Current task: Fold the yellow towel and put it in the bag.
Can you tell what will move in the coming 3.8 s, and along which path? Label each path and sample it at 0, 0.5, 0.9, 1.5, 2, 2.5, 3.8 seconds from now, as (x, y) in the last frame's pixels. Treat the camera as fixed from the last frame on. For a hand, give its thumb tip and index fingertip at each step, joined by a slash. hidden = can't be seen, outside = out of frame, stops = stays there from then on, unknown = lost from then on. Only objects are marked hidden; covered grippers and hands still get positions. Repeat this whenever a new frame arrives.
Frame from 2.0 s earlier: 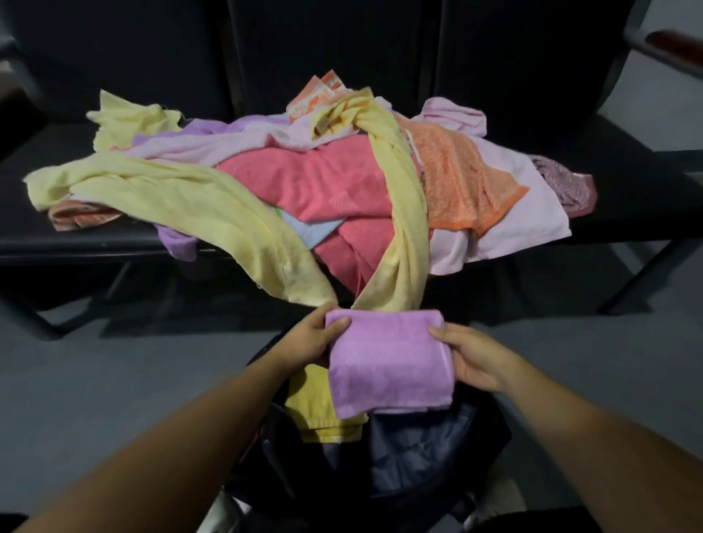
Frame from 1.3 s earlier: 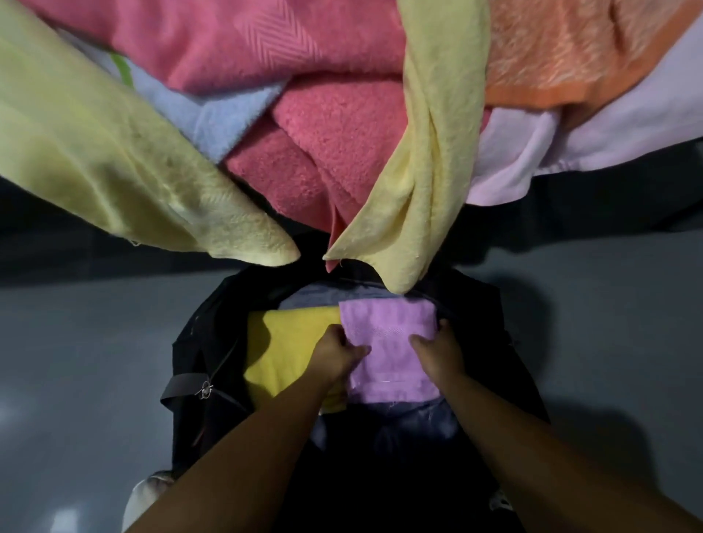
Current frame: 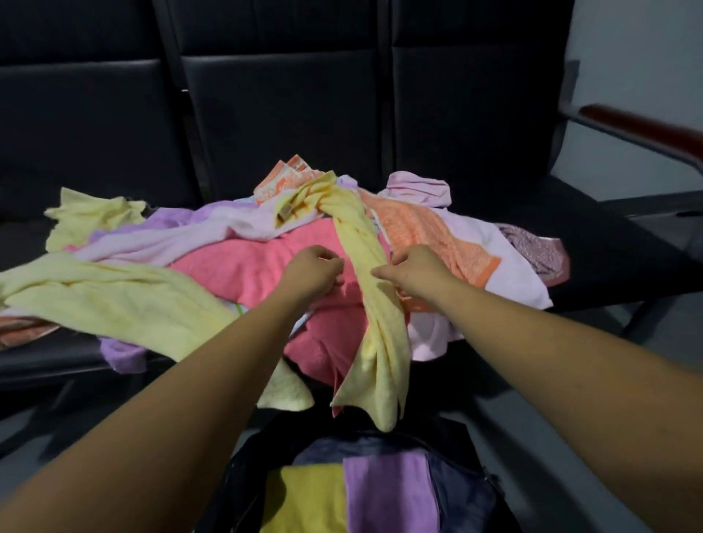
pale yellow towel with stripes: (371, 286) (360, 294) (337, 339) (306, 387) (312, 394) (297, 423) (293, 412)
left hand: (340, 265)/(342, 269) (349, 240)/(349, 243) (324, 295)/(344, 270) (237, 301)/(246, 283) (224, 297)/(236, 278) (267, 320)/(255, 326) (141, 310)/(155, 302)
right hand: (368, 272)/(390, 277) (346, 306)/(363, 299) (352, 251)/(347, 257) (314, 296)/(323, 298) (350, 290)/(346, 286) (340, 368)/(336, 344) (389, 331)/(401, 330)

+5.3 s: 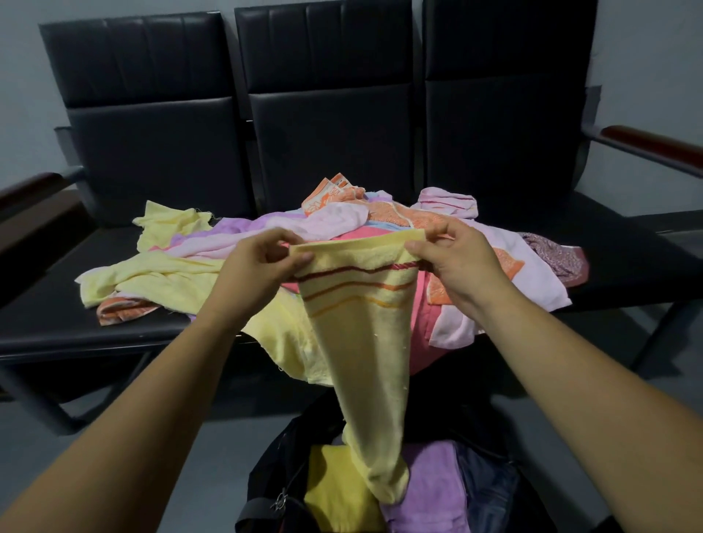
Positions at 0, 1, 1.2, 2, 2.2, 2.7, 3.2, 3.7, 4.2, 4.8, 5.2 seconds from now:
pale yellow towel with stripes: (365, 341) (388, 322) (386, 327) (389, 313) (392, 324) (366, 321) (386, 300) (385, 303) (379, 279) (383, 310) (357, 144)
left hand: (311, 254)/(308, 253) (369, 288)/(376, 280) (360, 235)/(373, 224) (379, 295)/(355, 308) (366, 276)/(362, 289) (347, 252)/(334, 245) (330, 246)/(338, 241) (315, 231)/(325, 223) (309, 207)/(312, 210) (322, 239)/(327, 239) (306, 68)/(300, 57)
right hand: (407, 248)/(413, 239) (419, 181)/(416, 179) (410, 201)/(396, 207) (392, 221)/(382, 221) (408, 216)/(394, 216) (395, 239)/(383, 238) (429, 209)/(417, 208) (430, 210)/(426, 210) (432, 197)/(431, 195) (416, 221)/(428, 207) (397, 59)/(392, 55)

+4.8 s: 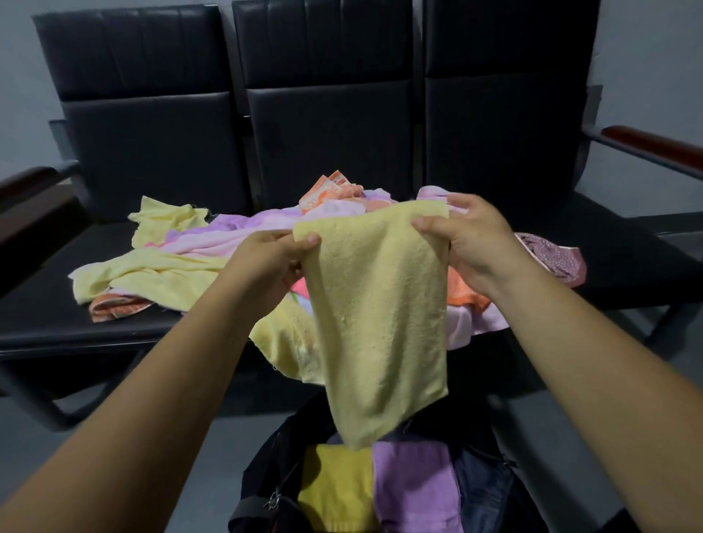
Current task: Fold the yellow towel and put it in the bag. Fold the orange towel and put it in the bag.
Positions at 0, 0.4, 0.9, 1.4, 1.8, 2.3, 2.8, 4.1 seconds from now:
pale yellow towel with stripes: (377, 313) (354, 148) (364, 251) (365, 270) (363, 274) (360, 250) (404, 400) (414, 466)
left hand: (316, 239)/(322, 238) (302, 64)/(297, 51) (323, 242)/(327, 237) (326, 242)/(322, 245) (329, 247)/(316, 254) (323, 229)/(316, 226) (365, 374)/(371, 370) (370, 359)/(370, 367)
right hand: (413, 222)/(425, 208) (395, 55)/(391, 51) (400, 240)/(394, 235) (393, 242)/(395, 236) (383, 241)/(399, 241) (387, 229)/(389, 222) (433, 368)/(423, 359) (412, 346)/(410, 353)

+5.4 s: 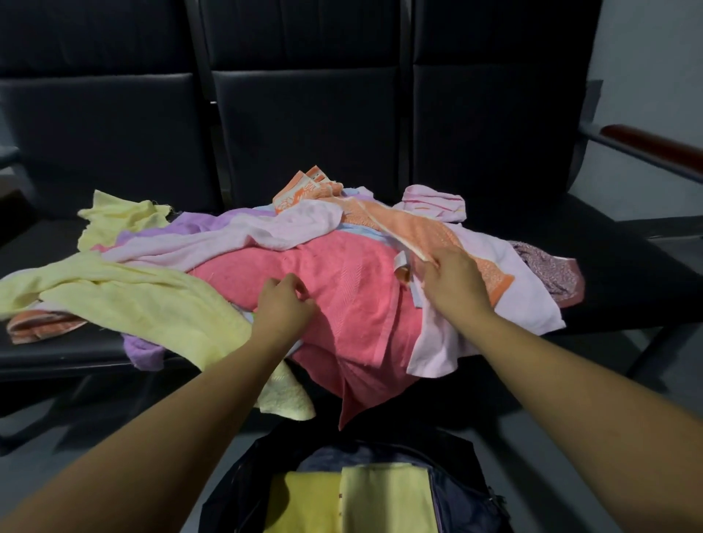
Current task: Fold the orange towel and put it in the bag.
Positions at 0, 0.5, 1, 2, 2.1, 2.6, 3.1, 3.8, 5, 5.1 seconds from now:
orange patterned towel: (428, 240) (430, 255) (398, 135) (315, 404) (287, 401) (359, 431) (349, 466) (309, 422) (405, 391) (400, 393)
left hand: (310, 297)/(307, 290) (378, 228)/(385, 225) outside (200, 55)/(222, 116) (165, 97)/(185, 122) (161, 195)/(178, 177) (319, 135)/(338, 181) (247, 170)/(271, 167) (337, 314)/(329, 328) (347, 312)/(334, 321)
right hand: (427, 260)/(424, 274) (453, 127)/(438, 168) (469, 11)/(418, 26) (437, 366)/(440, 351) (460, 359)/(472, 363) (500, 214)/(449, 208) (365, 160)/(365, 191) (436, 236)/(437, 258) (447, 68)/(448, 67) (439, 99)/(439, 103)

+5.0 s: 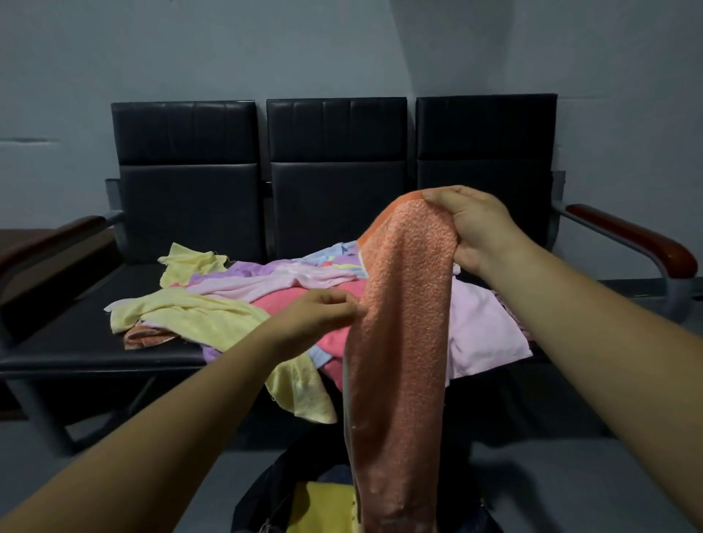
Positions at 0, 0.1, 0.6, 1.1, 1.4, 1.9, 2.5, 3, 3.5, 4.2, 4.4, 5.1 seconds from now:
orange patterned towel: (401, 352) (398, 355) (380, 339) (339, 353) (353, 361) (336, 357) (344, 354) (343, 356) (343, 349) (345, 335) (350, 335) (343, 339)
left hand: (367, 310)/(362, 319) (372, 310)/(365, 314) (364, 307)/(373, 307) (328, 296)/(330, 293) (333, 327)/(338, 329) (315, 303)/(322, 302) (313, 315)/(317, 304) (307, 304)/(311, 298) (307, 306)/(309, 297) (306, 285)/(303, 279) (335, 324)/(334, 314) (320, 301)/(325, 292)
right hand: (420, 197)/(421, 196) (419, 207)/(419, 208) (409, 242)/(404, 248) (368, 308)/(364, 306) (369, 290)/(364, 293) (372, 307)/(366, 306) (382, 294)/(375, 290) (387, 288)/(382, 284) (388, 295)/(382, 292) (378, 297)/(385, 262) (384, 282)/(392, 253) (379, 303)/(370, 302)

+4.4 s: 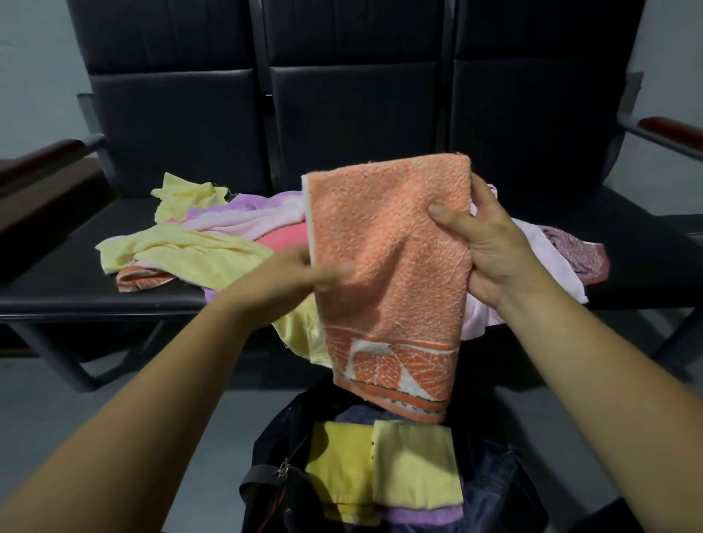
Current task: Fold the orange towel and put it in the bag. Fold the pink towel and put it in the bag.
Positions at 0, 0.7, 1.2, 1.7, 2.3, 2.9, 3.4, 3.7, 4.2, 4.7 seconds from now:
orange patterned towel: (390, 284) (376, 288) (381, 289) (381, 261) (381, 385) (351, 454) (340, 455) (344, 446) stops
coral pink towel: (283, 237) (283, 237) (283, 237) (283, 237) (283, 237) (283, 237) (283, 237) (283, 237) (283, 237) (384, 239)
left hand: (362, 268)/(358, 255) (342, 237)/(346, 225) (340, 261)/(340, 254) (325, 223)/(331, 214) (348, 365)/(346, 332) (326, 450)/(323, 426) (318, 443)/(299, 429) (319, 392)/(320, 397) (359, 271)/(363, 266) (363, 276)/(355, 273)
right hand: (430, 210)/(439, 171) (418, 240)/(403, 239) (429, 249)/(419, 231) (440, 220)/(439, 208) (414, 376)/(407, 366) (374, 451)/(383, 431) (374, 466)/(363, 448) (378, 391)/(373, 393) (419, 270)/(430, 260) (423, 249)/(429, 256)

